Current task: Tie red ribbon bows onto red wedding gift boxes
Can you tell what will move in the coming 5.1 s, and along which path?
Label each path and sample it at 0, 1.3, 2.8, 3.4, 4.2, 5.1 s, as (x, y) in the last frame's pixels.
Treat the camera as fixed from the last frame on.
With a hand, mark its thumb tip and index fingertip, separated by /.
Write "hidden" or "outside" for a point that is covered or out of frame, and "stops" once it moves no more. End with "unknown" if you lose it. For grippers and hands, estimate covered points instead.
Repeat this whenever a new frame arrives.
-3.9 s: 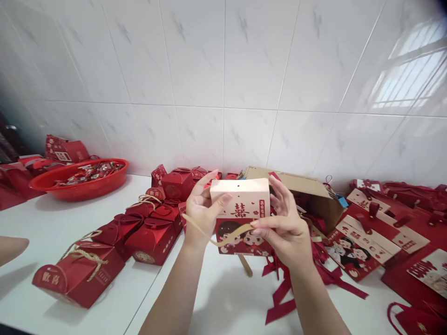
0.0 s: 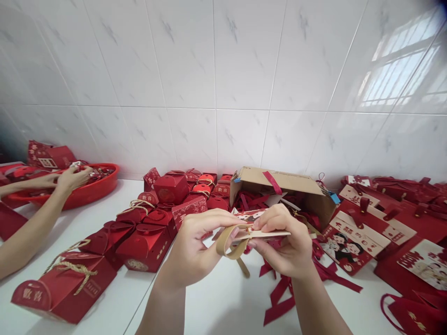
cream and red gift box with cartoon couple: (257, 228) (258, 222) (258, 221) (260, 226) outside outside
gold ribbon strap: (225, 246) (236, 258) (243, 256) (241, 244) outside hidden
left hand: (238, 236)/(251, 230) (243, 246)/(253, 238) (257, 245)/(262, 225) (258, 240)/(265, 227) unknown
right hand: (250, 241)/(263, 238) (254, 239)/(268, 244) (262, 236)/(276, 248) (261, 226)/(280, 235) outside outside

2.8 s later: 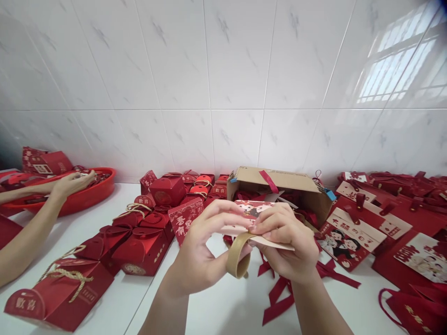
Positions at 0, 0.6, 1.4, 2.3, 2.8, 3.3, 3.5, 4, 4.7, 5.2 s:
cream and red gift box with cartoon couple: (253, 221) (256, 226) outside outside stops
gold ribbon strap: (237, 258) (236, 245) outside hidden hidden hidden hidden outside stops
red floral gift box: (185, 219) (185, 219) (185, 219) (185, 219) (185, 219) (195, 222) (207, 227) (240, 232) (222, 248) (241, 255)
right hand: (255, 236)/(268, 249) (254, 227)/(273, 235) outside outside unknown

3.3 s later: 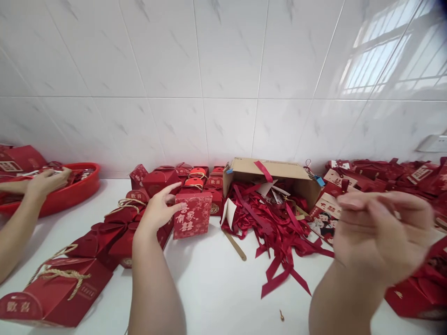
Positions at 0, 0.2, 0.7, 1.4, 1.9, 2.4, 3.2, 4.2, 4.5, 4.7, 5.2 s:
red floral gift box: (193, 214) (206, 217) (236, 219) (220, 236) (240, 241) (251, 250) (251, 250) (241, 211) (241, 204) (248, 217) (260, 215)
gold ribbon strap: hidden hidden hidden hidden (287, 184) (291, 201) (287, 292) (306, 234) (287, 231) (277, 232) (287, 239)
left hand: (187, 202)/(180, 184) (202, 194)/(186, 168) (232, 200)/(234, 203) (233, 212)/(229, 217) (235, 222)/(236, 220) (249, 228)/(268, 222) (251, 233)/(256, 241) (233, 195)/(228, 176) (228, 190)/(227, 190) (238, 200)/(241, 197) (241, 216)/(251, 216)
right hand: (372, 204)/(389, 202) (270, 199)/(280, 176) (257, 204)/(262, 202) (282, 196)/(285, 204) (285, 197)/(283, 195) (270, 243)/(273, 238) (263, 245)/(255, 255) (274, 201)/(273, 201) (259, 198)/(254, 199) (256, 198)/(249, 200) (261, 208)/(277, 183)

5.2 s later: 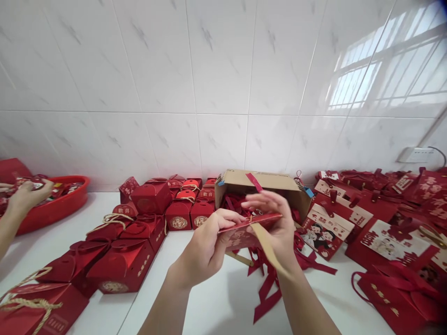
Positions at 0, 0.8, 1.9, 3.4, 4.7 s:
red floral gift box: (244, 231) (235, 247) (246, 245) (243, 247) (248, 219)
gold ribbon strap: (272, 255) (221, 227) (231, 245) (223, 241) (239, 275)
left hand: (228, 231)/(237, 232) (214, 217)/(227, 213) (237, 239)/(248, 232) (236, 235)/(243, 229) (236, 254)/(244, 229)
right hand: (248, 223)/(263, 197) (227, 242)/(243, 237) (239, 244)/(252, 245) (238, 244)/(254, 241) (255, 243)/(265, 258)

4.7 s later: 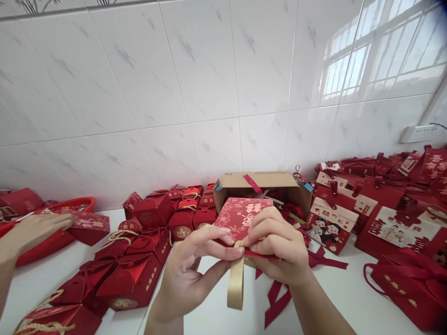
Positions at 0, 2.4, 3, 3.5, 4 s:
red floral gift box: (243, 223) outside hidden hidden hidden
gold ribbon strap: (236, 281) outside hidden hidden hidden
white folded card with red print: hidden (218, 227) (219, 232) (219, 219) (246, 245)
right hand: (246, 248)/(255, 262) outside (373, 213)/(372, 197) (294, 206)/(297, 186) (250, 241)/(257, 243)

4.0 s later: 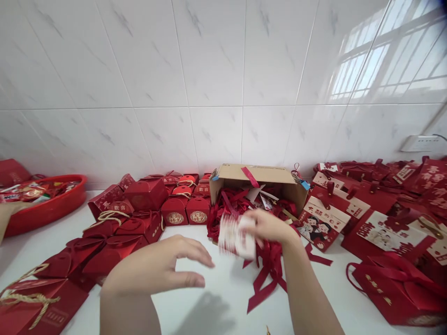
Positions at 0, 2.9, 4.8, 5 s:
white folded card with red print: (237, 236) hidden hidden (276, 289)
red floral gift box: (126, 182) (190, 294) (229, 248) (228, 248)
red floral gift box: (106, 201) outside (162, 259) (162, 259)
gold ribbon strap: hidden hidden (268, 203) (257, 239)
left hand: (205, 284)/(214, 269) (169, 273)/(153, 279) unknown
right hand: (241, 233)/(248, 236) (260, 245)/(244, 230) (281, 199)/(279, 197) (265, 233)/(260, 228)

